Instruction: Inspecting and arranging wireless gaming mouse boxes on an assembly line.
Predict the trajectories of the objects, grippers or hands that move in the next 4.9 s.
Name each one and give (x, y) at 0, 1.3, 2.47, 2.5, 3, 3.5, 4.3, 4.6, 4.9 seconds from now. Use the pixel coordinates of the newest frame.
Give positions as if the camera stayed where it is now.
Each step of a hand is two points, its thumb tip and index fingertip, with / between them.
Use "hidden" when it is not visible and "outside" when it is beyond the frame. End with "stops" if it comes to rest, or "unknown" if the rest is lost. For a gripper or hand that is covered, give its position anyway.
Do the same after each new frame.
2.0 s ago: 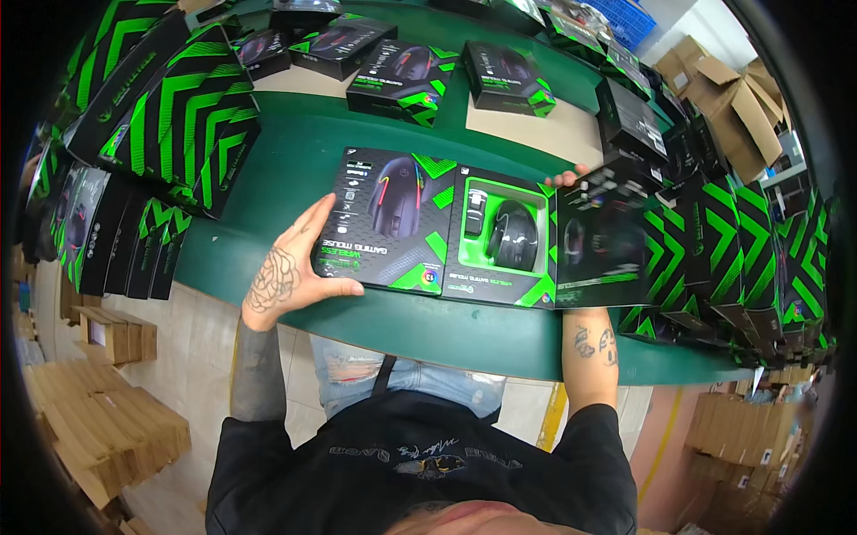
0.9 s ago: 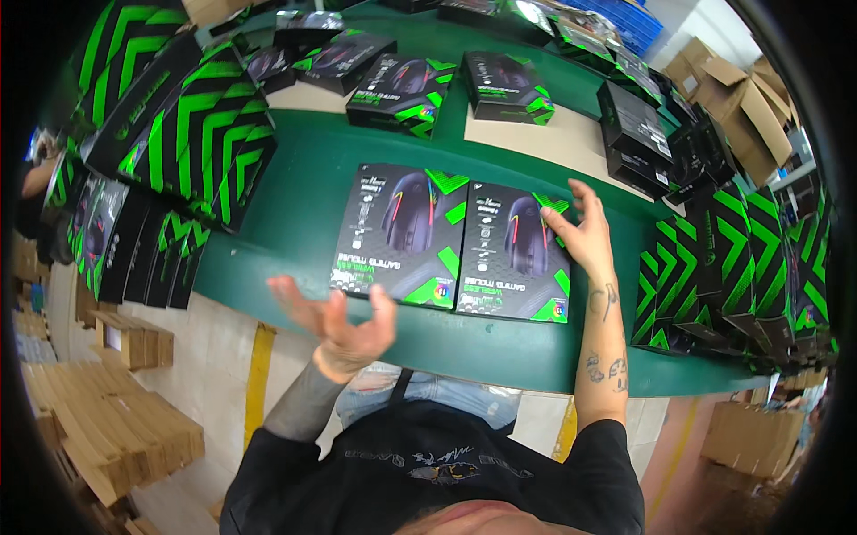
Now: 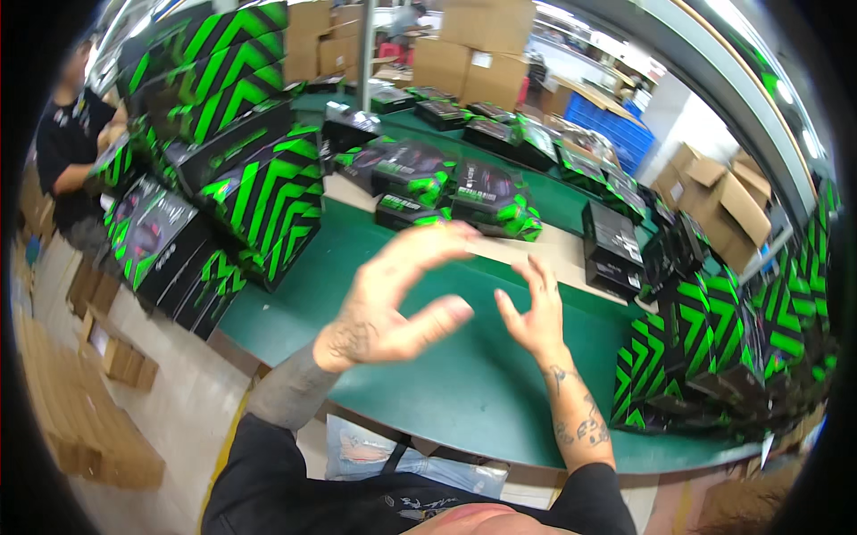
black and green gaming mouse box: (613, 238) (613, 238) (613, 238) (613, 238) (613, 238) (613, 238) (593, 236) (581, 226) (456, 235)
black and green gaming mouse box: (611, 272) (611, 272) (611, 272) (611, 272) (611, 272) (611, 272) (577, 270) (561, 265) (446, 295)
black and green gaming mouse box: (659, 261) (659, 261) (659, 261) (659, 261) (659, 261) (659, 261) (644, 242) (649, 246) (614, 290)
left hand: (459, 309)/(468, 248) (449, 407)/(476, 371) (484, 354)/(475, 297) (473, 344)/(459, 287) (464, 285)/(464, 273) (551, 253)/(556, 234) (571, 226)/(564, 226) (549, 203)/(550, 208) (394, 226)/(416, 232)
right hand: (501, 295)/(519, 265) (488, 344)/(493, 324) (488, 341)/(492, 324) (483, 339)/(488, 324) (483, 339)/(487, 327) (621, 280)/(647, 295) (619, 263)/(630, 271) (611, 254)/(622, 267) (598, 304)/(578, 306)

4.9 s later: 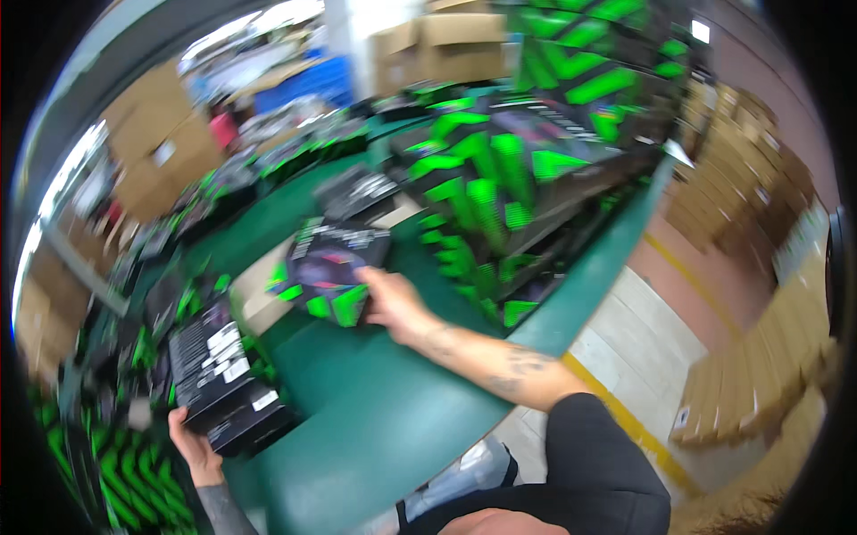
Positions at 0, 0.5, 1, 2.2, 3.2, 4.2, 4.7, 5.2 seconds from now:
black and green gaming mouse box: (212, 361) (207, 453) (279, 415) (294, 476) (294, 476) (294, 476) (294, 476) (244, 448)
black and green gaming mouse box: (250, 412) (164, 462) (268, 440) (257, 416) (215, 419) (263, 431) (248, 425) (280, 399)
black and green gaming mouse box: (331, 267) (308, 380) (335, 353) (358, 382) (357, 390) (343, 373) (334, 382) (328, 449)
left hand: (180, 406)/(197, 387) (238, 510)/(169, 458) (335, 501)/(287, 452) (201, 460)/(184, 444) (231, 486)/(220, 473) (249, 506)/(236, 488) (290, 487)/(233, 459) (337, 470)/(294, 428)
right hand: (362, 268)/(355, 284) (384, 354)/(396, 333) (352, 321)/(354, 272) (343, 339)/(363, 308) (262, 362)/(272, 333) (416, 321)/(410, 288) (428, 412)/(395, 344) (399, 390)/(382, 330)

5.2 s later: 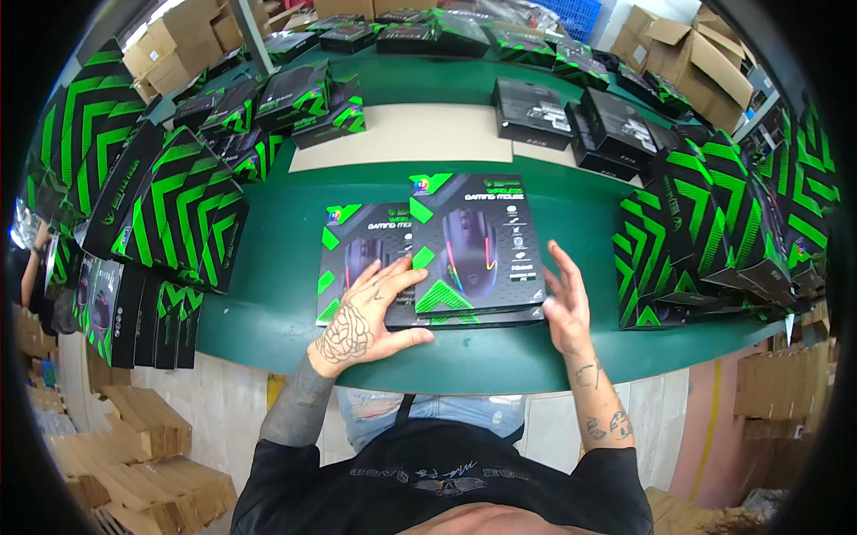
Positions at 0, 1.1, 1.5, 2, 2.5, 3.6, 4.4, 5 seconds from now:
black and green gaming mouse box: (366, 261) (336, 293) (336, 293) (400, 262) (420, 268) (319, 76) (284, 88) (284, 88)
black and green gaming mouse box: (475, 241) (525, 223) (309, 115) stops
black and green gaming mouse box: (482, 316) (493, 245) (389, 111) stops
black and green gaming mouse box: (532, 111) (532, 111) (532, 111) (532, 111) (532, 111) (532, 111) (532, 111) (482, 92)
left hand: (430, 336)/(424, 274) (397, 324)/(370, 262) (382, 363)/(360, 298) (352, 288)/(335, 266) (344, 330)/(338, 319) (299, 121)/(287, 113) (387, 145)/(384, 141) (409, 152)/(405, 147)
right hand: (547, 306)/(555, 247) (542, 271)/(576, 256) (412, 167)/(416, 170) (470, 209)/(468, 185) (480, 228)/(466, 179) (431, 215)/(410, 222) (428, 242)/(417, 237) (475, 90)/(492, 92)

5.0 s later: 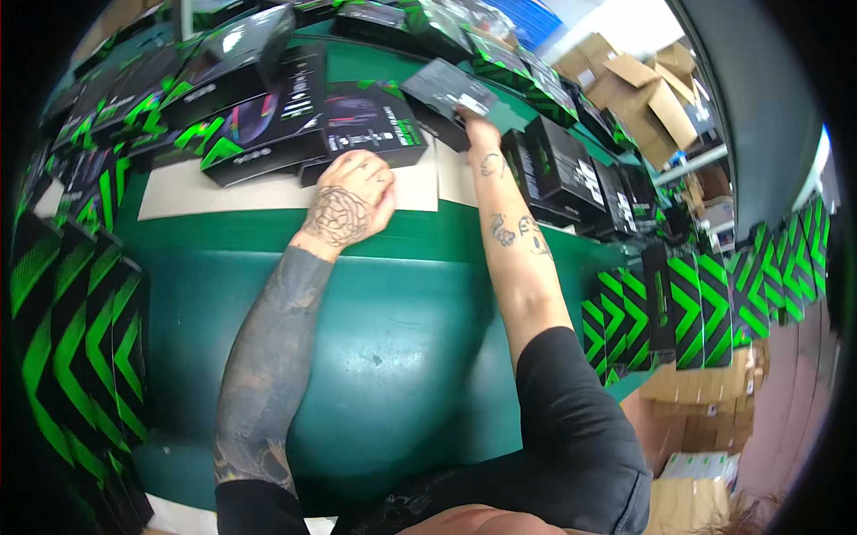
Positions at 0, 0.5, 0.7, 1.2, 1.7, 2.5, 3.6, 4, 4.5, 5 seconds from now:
black and green gaming mouse box: (449, 100) (444, 82) (427, 81) (442, 36) (394, 86) (443, 126) stops
black and green gaming mouse box: (562, 167) (562, 167) (562, 167) (562, 167) (562, 167) (562, 167) (485, 118) (381, 370) (389, 371) (387, 364)
black and green gaming mouse box: (533, 191) (533, 191) (533, 191) (533, 191) (533, 191) (533, 191) (495, 191) (396, 459) (390, 413) (390, 413)
black and green gaming mouse box: (613, 198) (613, 198) (613, 198) (613, 198) (613, 198) (601, 189) (563, 174) (524, 362) (527, 357) (571, 402)
black and green gaming mouse box: hidden hidden hidden hidden hidden (593, 224) (580, 238) (565, 323) (527, 442) (527, 442)
left hand: (390, 191)/(387, 183) (405, 191)/(402, 187) (397, 199)/(395, 194) (406, 181)/(406, 167) (417, 209)/(412, 197) (435, 216)/(425, 194) (477, 96)/(470, 108) (326, 440)/(314, 395) (338, 412)/(338, 371) (269, 406)/(278, 346)
right hand: (457, 104)/(468, 106) (449, 89)/(465, 111) (432, 91)/(445, 100) (479, 61)/(514, 48) (414, 144)/(406, 109) (627, 223)/(607, 242) (598, 190)/(577, 181) (564, 362)/(550, 321) (574, 337)/(545, 333) (607, 369)/(618, 344)

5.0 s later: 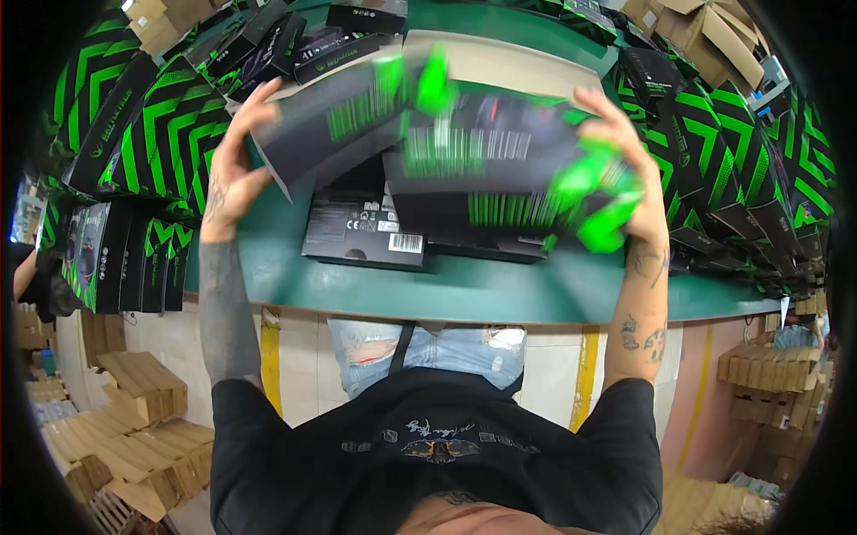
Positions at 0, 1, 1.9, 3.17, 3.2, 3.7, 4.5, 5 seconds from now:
black and green gaming mouse box: (341, 120) (338, 191) (361, 190) (372, 51) stops
black and green gaming mouse box: (364, 225) (364, 225) (364, 225) (364, 225) (364, 225) (374, 202) (333, 172) (373, 190)
black and green gaming mouse box: (516, 174) (506, 166) (496, 181) (474, 29) stops
black and green gaming mouse box: (489, 249) (489, 249) (489, 249) (489, 249) (489, 249) (494, 192) (455, 181) (523, 146)
left hand: (277, 168)/(281, 103) (272, 192)/(272, 165) (349, 284)/(276, 189) (340, 200)/(320, 148) (339, 192)/(313, 142) (359, 279)/(309, 196) (299, 221)/(305, 200) (390, 279)/(400, 236)
right hand: (589, 178)/(583, 136) (520, 160)/(538, 118) (615, 132)/(585, 104) (522, 187)/(531, 132) (520, 169)/(538, 123) (504, 147)/(512, 136) (489, 152)/(490, 136) (603, 187)/(592, 122)

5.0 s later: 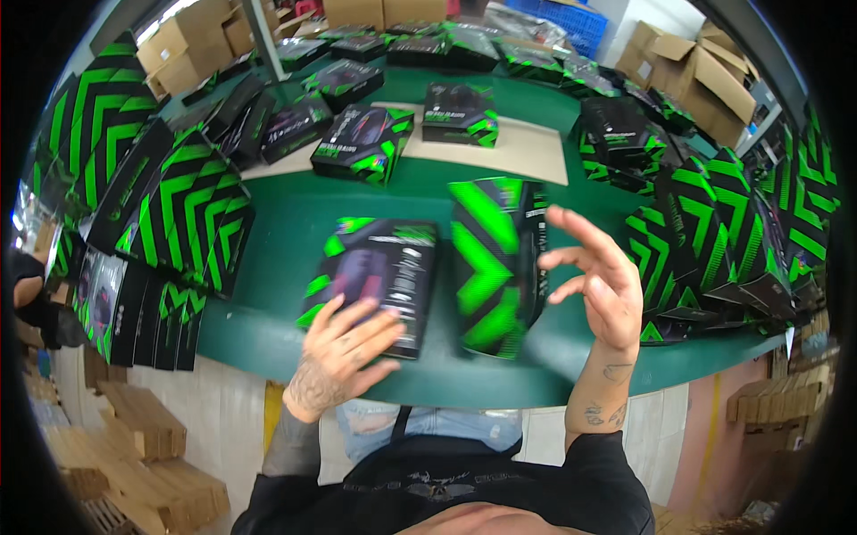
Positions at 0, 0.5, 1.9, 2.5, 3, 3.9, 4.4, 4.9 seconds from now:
black and green gaming mouse box: (372, 285) (383, 289) (388, 290) (380, 299) (372, 307) (363, 298) (320, 107) (320, 107)
black and green gaming mouse box: (498, 265) (503, 271) (509, 301) (510, 315) (506, 313) (472, 299) (406, 101) (406, 101)
left hand: (390, 364)/(398, 327) (374, 361)/(340, 287) (301, 305)/(300, 302) (327, 371)/(317, 344) (331, 368)/(323, 338) (353, 368)/(332, 308) (335, 242)/(319, 209) (358, 282)/(349, 250)
right hand: (581, 282)/(572, 216) (496, 250)/(520, 211) (504, 255)/(509, 181) (416, 287)/(422, 212) (480, 371)/(467, 252) (496, 373)/(515, 303) (442, 210)/(450, 173) (517, 179)/(522, 148)

